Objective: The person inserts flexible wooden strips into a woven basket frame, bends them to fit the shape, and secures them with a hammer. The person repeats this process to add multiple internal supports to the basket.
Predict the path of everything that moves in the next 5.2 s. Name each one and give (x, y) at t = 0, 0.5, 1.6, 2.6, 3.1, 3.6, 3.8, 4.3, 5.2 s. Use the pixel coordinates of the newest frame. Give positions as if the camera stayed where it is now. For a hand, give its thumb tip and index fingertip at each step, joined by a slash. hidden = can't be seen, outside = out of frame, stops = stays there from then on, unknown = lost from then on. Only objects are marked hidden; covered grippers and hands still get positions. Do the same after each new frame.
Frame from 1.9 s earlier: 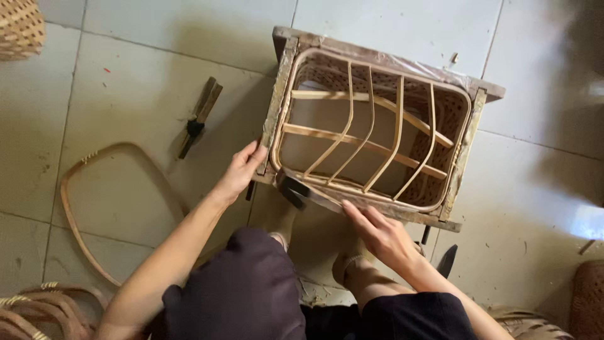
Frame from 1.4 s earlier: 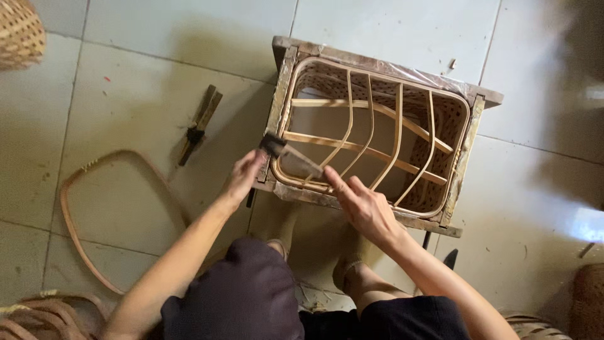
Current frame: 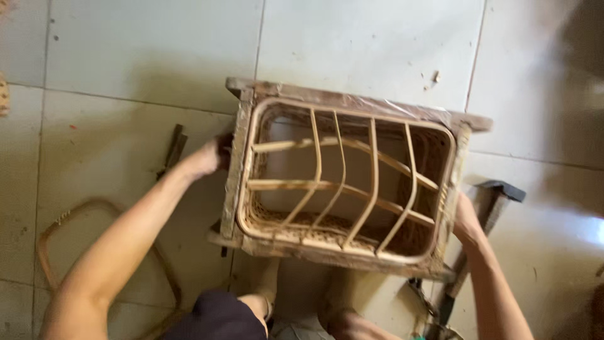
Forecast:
woven basket in wooden frame: (345, 179) (371, 137) (352, 156) stops
claw hammer with wooden handle: (479, 236) (479, 236) (479, 236) (522, 250) (541, 283) (441, 212) (404, 214) (337, 194) (324, 221)
short flat wooden strip: hidden (195, 307) (195, 307) (195, 307) (212, 248) (241, 143) (277, 149) (279, 143) (268, 173)
left hand: (238, 155)/(244, 124) (225, 134)/(226, 120) (182, 156)/(168, 147) (196, 259)/(197, 252) (218, 278)/(217, 267) (239, 148)/(241, 145) (294, 155)/(283, 151) (289, 156)/(280, 149) (275, 190)/(272, 183)
right hand: (451, 192)/(443, 198) (545, 190)/(528, 192) (466, 215)/(490, 212) (575, 221)/(549, 235) outside/(584, 287) (431, 224)/(419, 214) (394, 222)/(388, 213) (336, 209)/(342, 190) (330, 236)/(332, 215)

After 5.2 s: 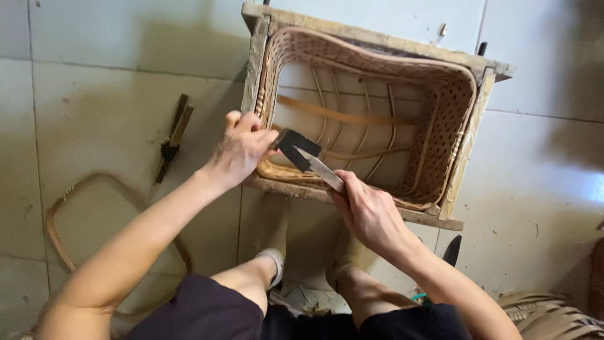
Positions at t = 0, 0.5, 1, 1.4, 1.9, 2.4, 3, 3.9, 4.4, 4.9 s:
woven basket in wooden frame: (366, 118) (366, 118) (366, 118) (366, 118) (351, 125) (365, 120) (366, 119) (362, 110) (362, 129) outside
claw hammer with wooden handle: (330, 178) (373, 142) (449, 141) (498, 179) (474, 212) stops
short flat wooden strip: (271, 138) (270, 108) (268, 64) (176, 189) (207, 181) stops
left hand: (279, 154)/(275, 146) (296, 83)/(286, 79) (272, 66)/(273, 66) (181, 145)/(175, 153) (230, 115)/(235, 90) (254, 120)/(254, 98) (224, 107)/(220, 90) (238, 96)/(246, 95) (269, 194)/(289, 182) (258, 20)/outside
right hand: (335, 197)/(338, 176) (370, 161)/(373, 145) (461, 150)/(453, 168) (482, 182)/(494, 184) (462, 165)/(460, 158) (468, 159)/(459, 162) (487, 181)/(487, 177) (464, 177)/(472, 165) (424, 232)/(444, 214) (416, 97)/(449, 63)

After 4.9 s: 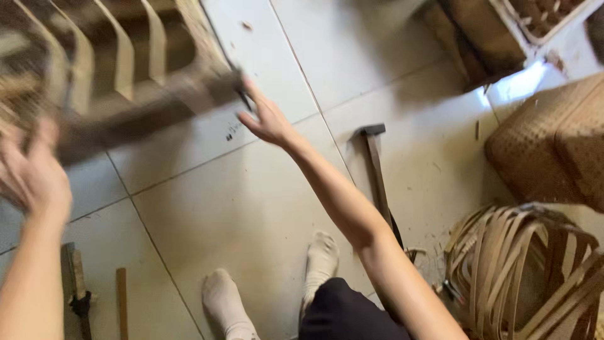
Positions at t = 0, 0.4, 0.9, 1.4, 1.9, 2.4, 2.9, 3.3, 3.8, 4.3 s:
claw hammer with wooden handle: (378, 179) (370, 158) (324, 208) (311, 241) (309, 231) (318, 213) (317, 198) (309, 201) (306, 218) (297, 236)
left hand: (55, 144)/(39, 130) (244, 164)/(247, 145) (291, 167)/(292, 179) (284, 193)/(287, 207) (266, 168)/(285, 172) (273, 188)/(269, 161) (274, 212)/(273, 197) (286, 227)/(292, 202) (283, 235)/(291, 203) (283, 233)/(294, 203)
right hand: (240, 118)/(244, 82) (364, 166)/(382, 153) (331, 218)/(336, 204) (318, 249)/(321, 250) (318, 238)/(311, 250) (315, 196)/(301, 224) (330, 199)/(321, 191) (306, 192)/(307, 197) (283, 223)/(293, 215) (282, 294)/(287, 265)

